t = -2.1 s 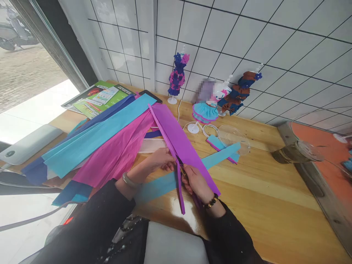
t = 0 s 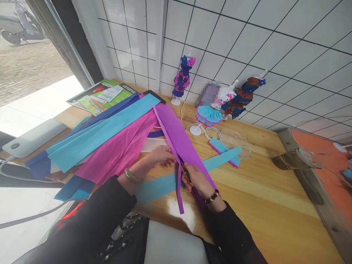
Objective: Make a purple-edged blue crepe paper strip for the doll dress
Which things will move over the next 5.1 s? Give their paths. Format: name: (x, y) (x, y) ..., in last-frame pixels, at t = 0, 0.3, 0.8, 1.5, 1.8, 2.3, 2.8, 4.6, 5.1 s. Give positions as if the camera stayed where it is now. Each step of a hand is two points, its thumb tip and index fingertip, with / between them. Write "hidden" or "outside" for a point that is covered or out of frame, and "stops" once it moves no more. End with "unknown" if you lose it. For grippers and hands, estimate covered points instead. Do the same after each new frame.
black and yellow thread snips: (185, 172) (184, 170) (184, 168) (183, 166) (183, 166) (183, 165) (182, 163) (179, 161) (181, 166)
left hand: (177, 160)/(176, 160) (177, 160)/(176, 158) (177, 160)/(176, 159) (178, 159)/(177, 158) (179, 154)/(175, 154) (176, 153)/(174, 150) (176, 154)/(174, 150) (174, 148)/(172, 152) (175, 149)/(173, 154)
right hand: (184, 163)/(184, 176) (183, 161)/(183, 172) (183, 160)/(184, 172) (184, 161)/(186, 172) (183, 161)/(186, 172) (183, 160)/(185, 173) (181, 155)/(176, 164) (180, 155)/(180, 168) (180, 157)/(180, 171)

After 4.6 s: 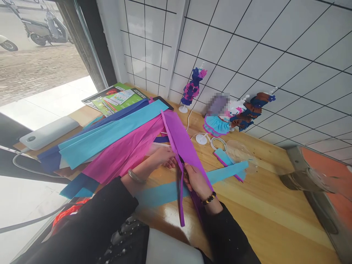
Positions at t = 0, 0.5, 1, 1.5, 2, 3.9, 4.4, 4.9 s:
purple crepe paper sheet: (188, 155) (188, 155) (187, 155) (187, 155) (186, 154) (185, 152) (188, 159) (192, 166)
black and yellow thread snips: (184, 169) (186, 174) (186, 173) (184, 170) (183, 169) (180, 166) (206, 174) (221, 188)
right hand: (185, 163)/(184, 176) (185, 164)/(185, 179) (183, 163)/(182, 177) (183, 160)/(182, 173) (183, 160)/(182, 174) (180, 157)/(179, 171) (197, 176)/(203, 185) (213, 194)/(217, 198)

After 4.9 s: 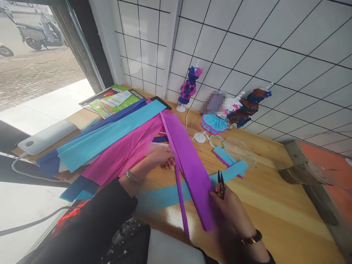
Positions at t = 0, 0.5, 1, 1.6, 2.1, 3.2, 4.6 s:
purple crepe paper sheet: (191, 164) (199, 170) (199, 172) (199, 174) (198, 172) (196, 170) (195, 168)
black and yellow thread snips: (221, 186) (230, 196) (197, 213) (214, 206) (196, 186) (197, 189) (192, 184)
left hand: (178, 157)/(175, 160) (187, 167)/(182, 174) (181, 150)/(178, 156) (179, 157)/(176, 157) (182, 165)/(179, 163) (183, 166)/(180, 163) (181, 169)/(180, 164)
right hand: (213, 192)/(217, 195) (216, 200)/(221, 204) (196, 214)/(194, 217) (208, 212)/(208, 214) (199, 182)/(199, 197) (198, 180)/(197, 196) (190, 172)/(189, 186)

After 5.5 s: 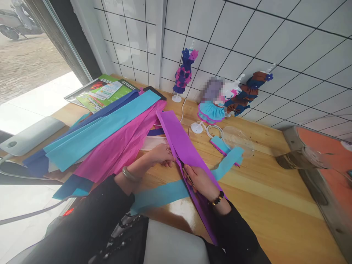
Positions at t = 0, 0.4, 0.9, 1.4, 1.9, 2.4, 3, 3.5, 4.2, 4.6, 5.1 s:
black and yellow thread snips: (186, 174) (186, 174) (189, 177) (183, 170) (181, 166) (181, 166) (181, 167) (181, 167) (179, 163) stops
left hand: (177, 161)/(175, 156) (178, 160)/(175, 156) (176, 156)/(175, 158) (176, 156)/(174, 161) (177, 155)/(174, 158) (175, 156)/(174, 160) (176, 154)/(173, 157) (174, 151)/(172, 154) stops
right hand: (185, 165)/(186, 178) (185, 164)/(186, 178) (186, 165)/(185, 180) (181, 158)/(181, 173) (181, 158)/(181, 172) (181, 158)/(182, 172) (180, 158)/(182, 172) (181, 158)/(181, 173) (178, 154)/(178, 168) stops

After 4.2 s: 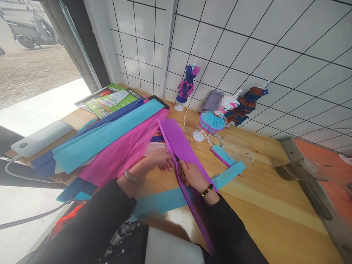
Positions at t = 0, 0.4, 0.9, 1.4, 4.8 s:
purple crepe paper sheet: (189, 161) (189, 160) (189, 161) (188, 160) (191, 171)
black and yellow thread snips: (181, 169) (180, 168) (180, 168) (179, 167) (197, 171)

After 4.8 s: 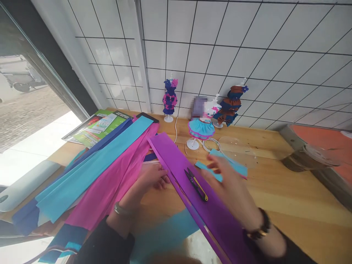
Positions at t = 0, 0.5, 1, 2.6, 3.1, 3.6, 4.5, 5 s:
purple crepe paper sheet: (191, 187) (188, 183) (188, 179) (183, 171) (181, 169) (181, 169) (182, 170) (185, 179)
black and yellow thread snips: (197, 186) (196, 178) (186, 189) (179, 184) (174, 181) (173, 180) (173, 180) (196, 181)
left hand: (171, 171)/(168, 175) (171, 173)/(168, 176) (169, 167)/(166, 171) (166, 167)/(163, 172) stops

